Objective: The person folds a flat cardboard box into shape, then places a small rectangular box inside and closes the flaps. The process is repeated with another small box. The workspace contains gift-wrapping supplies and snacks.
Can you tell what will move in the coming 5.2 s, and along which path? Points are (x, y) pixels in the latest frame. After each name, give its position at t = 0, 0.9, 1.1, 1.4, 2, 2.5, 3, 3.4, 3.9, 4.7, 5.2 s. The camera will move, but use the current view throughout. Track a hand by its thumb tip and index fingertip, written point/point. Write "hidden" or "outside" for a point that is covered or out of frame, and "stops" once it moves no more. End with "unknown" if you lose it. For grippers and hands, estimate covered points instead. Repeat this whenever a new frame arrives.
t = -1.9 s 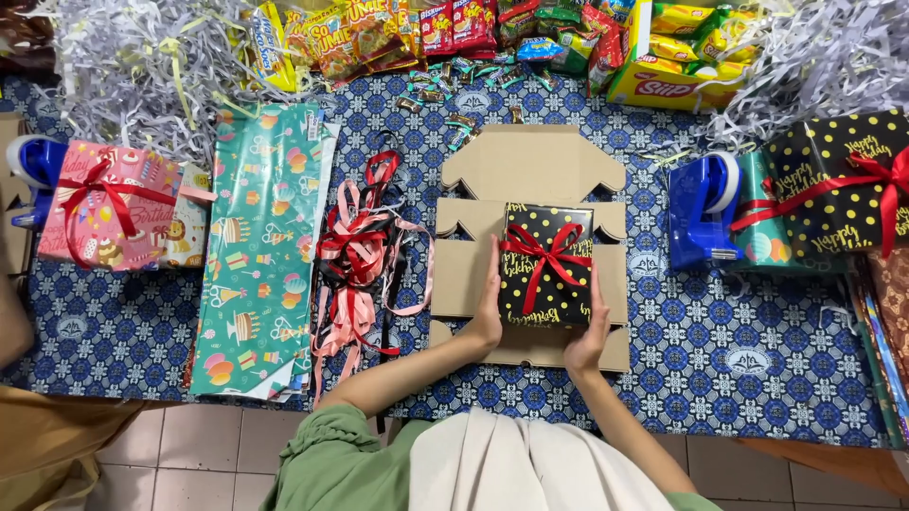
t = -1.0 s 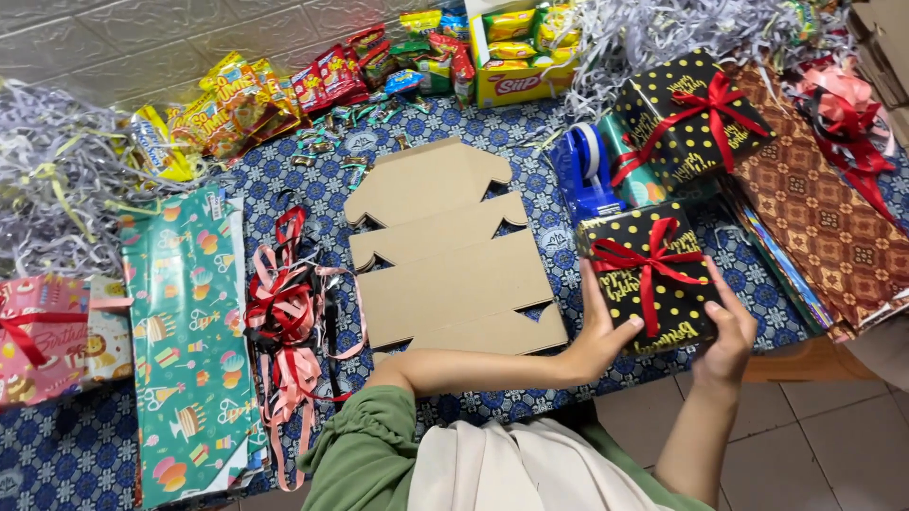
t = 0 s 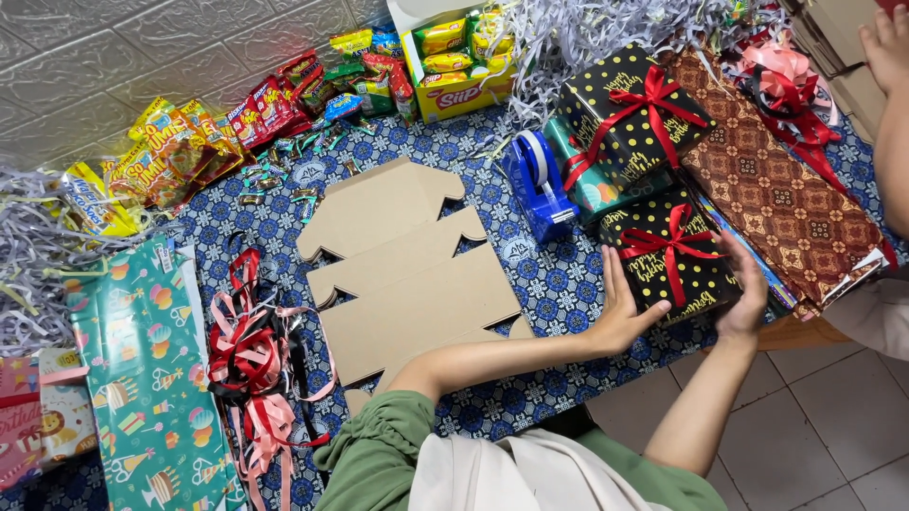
black polka-dot gift box with red ribbon: (670, 258) (652, 273) stops
black polka-dot gift box with red ribbon: (633, 116) (630, 131) (623, 138) (621, 143) (527, 178) stops
flat die-cut cardboard box blank: (406, 278) (406, 278) (406, 278) (406, 278) (406, 278) (406, 278) (415, 289) (421, 289) (417, 285) (403, 257) (358, 203)
left hand: (670, 306)/(610, 248) (643, 212)/(606, 167) (638, 223)/(594, 178) (630, 240)/(591, 193) (405, 239)/(388, 209) (406, 252)/(386, 226) (408, 262)/(395, 229) (383, 268)/(376, 228) (352, 279)/(338, 263) (338, 373)/(351, 357) (311, 294)/(310, 275)
right hand: (750, 260)/(724, 232) (706, 157)/(692, 139) (694, 174)/(683, 152) (695, 179)/(696, 152) (425, 239)/(401, 222) (369, 177)/(366, 163) (387, 182)/(375, 175) (390, 180)/(386, 177) (398, 166)/(395, 168) (366, 116)/(360, 115) (336, 86)/(313, 64)

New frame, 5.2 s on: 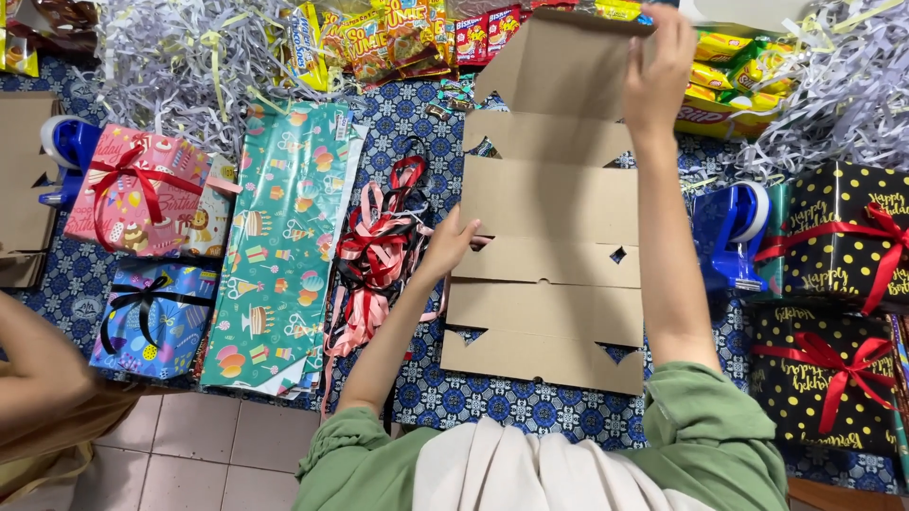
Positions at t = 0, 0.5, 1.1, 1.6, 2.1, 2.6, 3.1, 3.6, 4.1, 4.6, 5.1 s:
left hand: (477, 220)/(479, 202) (471, 222)/(464, 201) (460, 221)/(456, 189) (512, 283)/(534, 252) (508, 264)/(533, 249) (522, 216)/(534, 193) (517, 247)/(513, 210) (493, 243)/(496, 208) (506, 243)/(506, 205) (537, 259)/(537, 219) (492, 247)/(487, 212)
right hand: (639, 42)/(643, 11) (526, 250)/(538, 211) (554, 291)/(560, 247) (552, 292)/(554, 255) (589, 270)/(561, 255) (567, 230)/(573, 182) (561, 241)/(568, 205) (473, 251)/(493, 215) (572, 242)/(587, 212) (569, 245)/(589, 212) (465, 260)/(486, 215)

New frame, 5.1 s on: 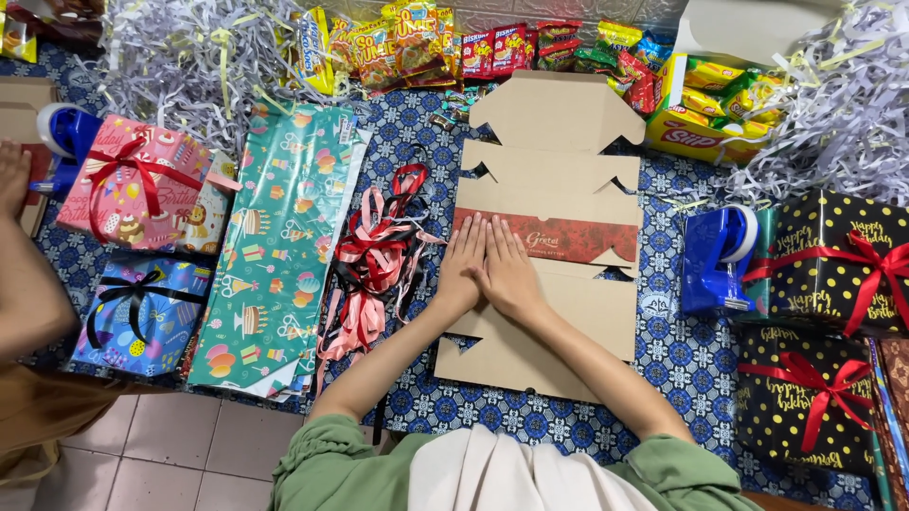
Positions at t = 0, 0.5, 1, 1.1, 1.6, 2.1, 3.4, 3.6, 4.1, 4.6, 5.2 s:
left hand: (491, 258)/(487, 223) (502, 256)/(488, 218) (547, 247)/(548, 209) (537, 239)/(548, 222) (548, 301)/(553, 264) (555, 314)/(570, 275) (552, 315)/(559, 269) (549, 318)/(553, 265) (537, 310)/(541, 261) (538, 310)/(532, 265) (469, 293)/(457, 251)
right hand: (465, 269)/(486, 227) (592, 258)/(614, 232) (603, 262)/(645, 230) (619, 261)/(666, 234) (631, 305)/(666, 277) (555, 303)/(569, 273) (566, 277)/(581, 247) (544, 281)/(556, 250) (523, 328)/(530, 297) (570, 290)/(582, 260) (571, 295)/(585, 264)

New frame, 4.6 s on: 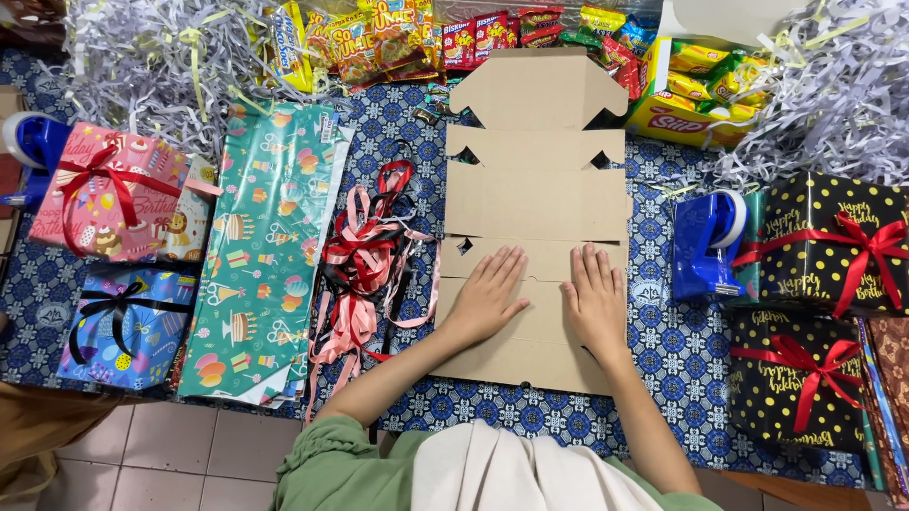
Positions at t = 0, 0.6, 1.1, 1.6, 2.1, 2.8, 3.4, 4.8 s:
left hand: (531, 304)/(523, 259) (461, 290)/(446, 248) (507, 306)/(511, 269) (488, 274)/(484, 238) (511, 279)/(502, 245) (524, 297)/(524, 261) (501, 298)/(493, 266) (476, 264)/(489, 249)
right hand: (563, 282)/(574, 251) (564, 287)/(577, 255) (516, 307)/(517, 268) (511, 304)/(512, 265) (511, 306)/(512, 265) (548, 302)/(539, 246) (507, 292)/(496, 265) (495, 277)/(491, 257)

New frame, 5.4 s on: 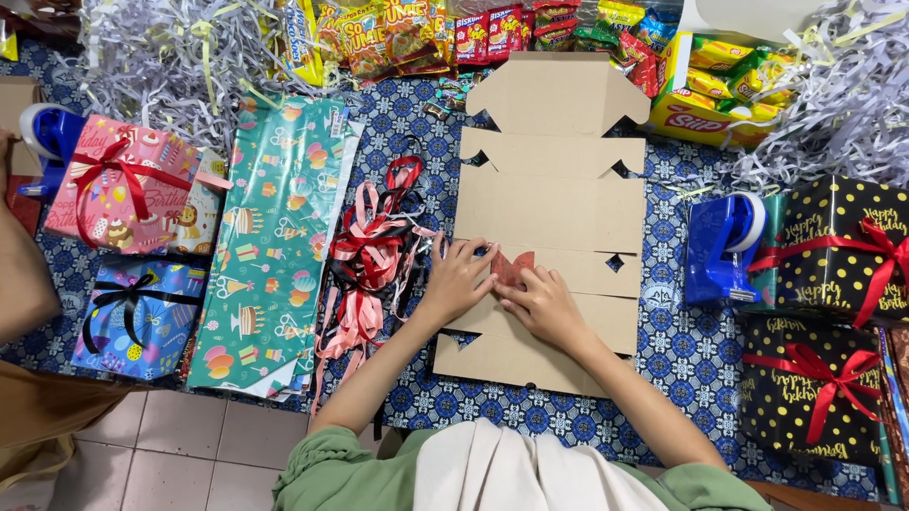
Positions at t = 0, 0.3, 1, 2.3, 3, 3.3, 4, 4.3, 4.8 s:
left hand: (495, 275)/(497, 247) (506, 292)/(508, 247) (548, 247)/(551, 212) (559, 255)/(568, 213) (561, 255)/(566, 211) (561, 255)/(564, 211) (560, 263)/(568, 210) (567, 262)/(549, 198) (553, 270)/(564, 214)
right hand: (500, 303)/(495, 290) (554, 281)/(551, 285) (587, 258)/(619, 231) (565, 247)/(575, 221) (556, 271)/(571, 243) (575, 197)/(580, 175) (568, 249)/(567, 220) (558, 195)/(558, 168) (555, 255)/(556, 224)

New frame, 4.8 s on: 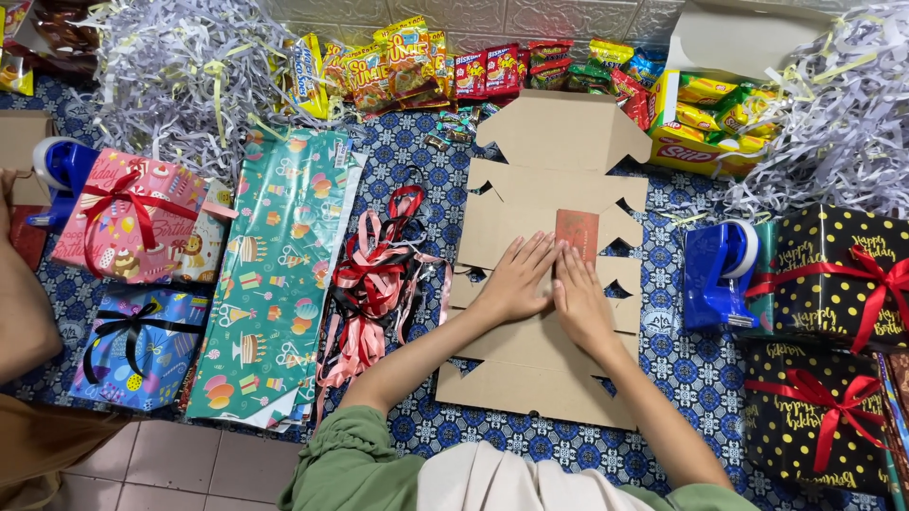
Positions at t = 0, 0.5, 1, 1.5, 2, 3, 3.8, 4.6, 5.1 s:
left hand: (552, 298)/(562, 243) (562, 300)/(556, 244) (543, 282)/(563, 259) (487, 246)/(461, 215) (553, 293)/(543, 255) (530, 280)/(525, 243) (534, 336)/(515, 282) (546, 255)/(543, 215) (519, 264)/(514, 231)
right hand: (554, 284)/(555, 254) (573, 276)/(584, 246) (541, 305)/(546, 276) (558, 289)/(567, 259) (550, 292)/(543, 251) (529, 277)/(530, 243) (530, 287)/(531, 251) (510, 298)/(503, 272) (633, 201)/(640, 199)

